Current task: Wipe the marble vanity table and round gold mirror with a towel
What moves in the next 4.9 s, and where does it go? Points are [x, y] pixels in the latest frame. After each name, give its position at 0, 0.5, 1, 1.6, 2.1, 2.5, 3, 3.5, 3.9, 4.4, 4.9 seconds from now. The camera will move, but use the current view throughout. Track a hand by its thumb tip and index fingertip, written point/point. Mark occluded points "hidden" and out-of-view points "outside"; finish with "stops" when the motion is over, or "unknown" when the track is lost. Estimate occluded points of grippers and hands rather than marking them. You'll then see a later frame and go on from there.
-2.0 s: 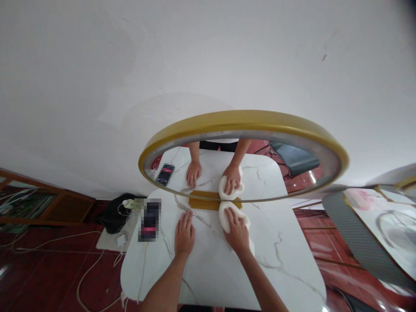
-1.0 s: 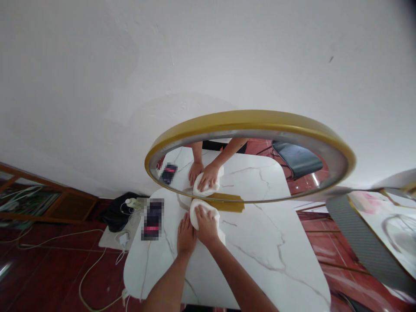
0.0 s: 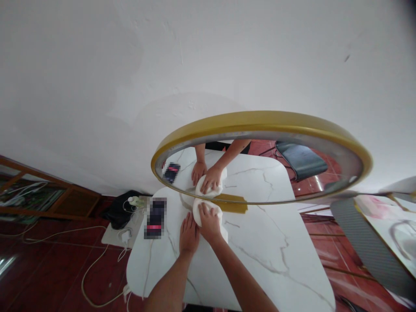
white towel: [209, 216] [242, 222] [250, 225] [233, 222] [232, 220] [231, 221] [227, 221] [253, 224] [252, 219] [250, 222] [241, 224]
left hand: [196, 227]/[197, 216] [194, 226]/[197, 212] [197, 227]/[202, 213] [198, 220]/[201, 207] stops
right hand: [204, 222]/[200, 205] [241, 231]/[235, 210] [246, 235]/[242, 213] [234, 235]/[228, 213] [230, 232]/[226, 209] [229, 232]/[222, 209] [227, 233]/[218, 210] [248, 231]/[244, 209] [247, 223]/[243, 202] [245, 228]/[242, 205] [237, 233]/[233, 209]

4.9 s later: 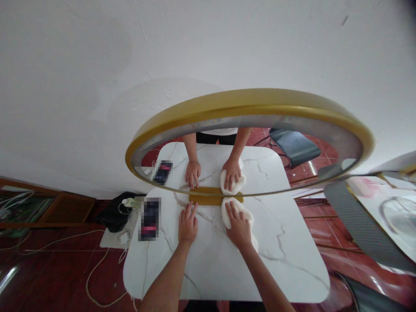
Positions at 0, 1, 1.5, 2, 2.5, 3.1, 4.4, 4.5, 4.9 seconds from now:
white towel: [237, 217] [236, 215] [213, 215] [246, 216] [232, 216] [207, 215] [207, 213] [208, 215] [204, 212]
right hand: [233, 227]/[228, 203] [233, 226]/[228, 203] [212, 227]/[204, 203] [240, 224]/[236, 203] [225, 224]/[223, 202] [205, 229]/[195, 207] [203, 227]/[195, 206] [206, 230]/[197, 208] [199, 221]/[194, 200]

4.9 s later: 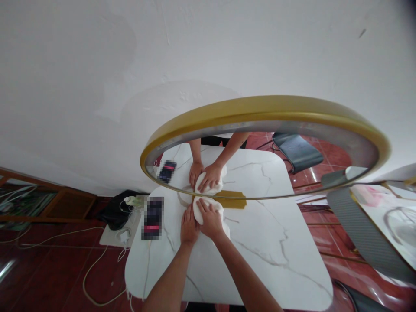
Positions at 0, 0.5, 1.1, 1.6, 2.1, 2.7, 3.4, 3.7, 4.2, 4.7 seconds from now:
white towel: [208, 213] [210, 215] [210, 215] [210, 216] [216, 216] [236, 220] [240, 220] [227, 219] [238, 219] [226, 219]
right hand: [202, 222]/[198, 201] [204, 223]/[199, 202] [203, 222]/[199, 201] [204, 225]/[199, 203] [214, 230]/[206, 206] [233, 232]/[227, 208] [234, 230]/[233, 207] [223, 232]/[218, 207] [233, 231]/[230, 208] [221, 231]/[216, 208]

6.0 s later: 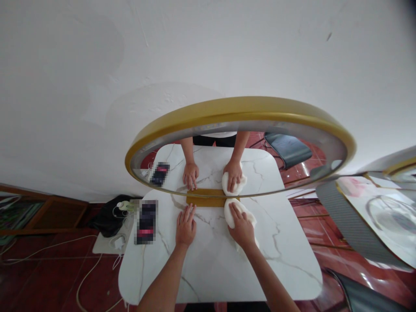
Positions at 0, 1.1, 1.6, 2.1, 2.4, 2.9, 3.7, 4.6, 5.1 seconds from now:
white towel: [240, 217] [211, 215] [207, 216] [206, 215] [201, 213] [204, 215] [215, 224] [248, 224] [212, 222]
left hand: [192, 220]/[196, 206] [191, 219]/[191, 205] [191, 219]/[190, 205] [193, 219]/[189, 206] [193, 220]/[186, 206] [192, 219]/[188, 206] stops
right hand: [234, 226]/[231, 203] [208, 228]/[200, 205] [205, 228]/[197, 206] [203, 228]/[194, 206] [196, 222]/[191, 201] [201, 225]/[194, 204] [214, 238]/[204, 214] [243, 231]/[236, 211] [208, 234]/[200, 212]

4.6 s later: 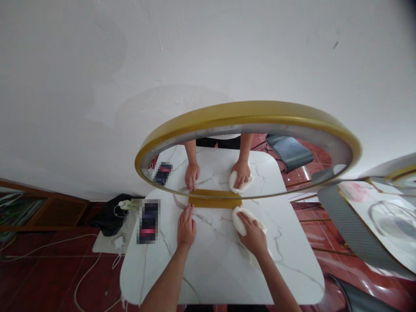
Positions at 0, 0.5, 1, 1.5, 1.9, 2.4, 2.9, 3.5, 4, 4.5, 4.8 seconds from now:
white towel: [250, 226] [214, 223] [219, 224] [251, 227] [251, 224] [255, 212] [250, 214] [236, 216] [215, 217] [239, 217] [219, 216]
left hand: [191, 219]/[193, 205] [192, 219]/[193, 206] [191, 220]/[193, 206] [194, 222]/[200, 209] [222, 223]/[229, 207] [224, 222]/[228, 206] [200, 222]/[199, 208] [191, 222]/[193, 206] [193, 222]/[197, 204] stops
right hand: [245, 233]/[238, 212] [210, 235]/[202, 213] [216, 234]/[207, 213] [245, 234]/[240, 213] [249, 234]/[240, 213] [250, 218]/[242, 198] [249, 222]/[240, 201] [231, 227]/[225, 205] [213, 231]/[202, 210] [235, 227]/[228, 207] [216, 227]/[206, 207]

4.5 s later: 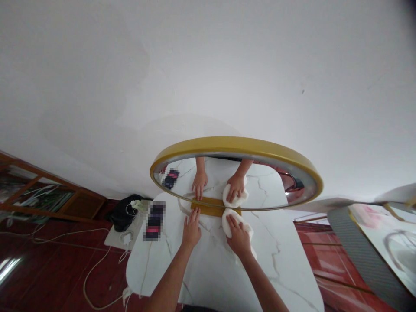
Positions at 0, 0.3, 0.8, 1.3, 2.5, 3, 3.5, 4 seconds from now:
white towel: [237, 227] [217, 224] [237, 229] [238, 242] [287, 193] [254, 183] [243, 181] [262, 184]
left hand: [194, 228]/[199, 209] [193, 228]/[199, 210] [191, 229]/[199, 210] [188, 236]/[194, 219] [206, 171]/[220, 138] [201, 173]/[218, 138] stops
right hand: [233, 237]/[227, 216] [213, 234]/[207, 214] [233, 235]/[229, 216] [237, 254]/[228, 230] [273, 213]/[278, 183] [247, 206]/[237, 176] [236, 201]/[224, 174] [243, 197]/[242, 173]

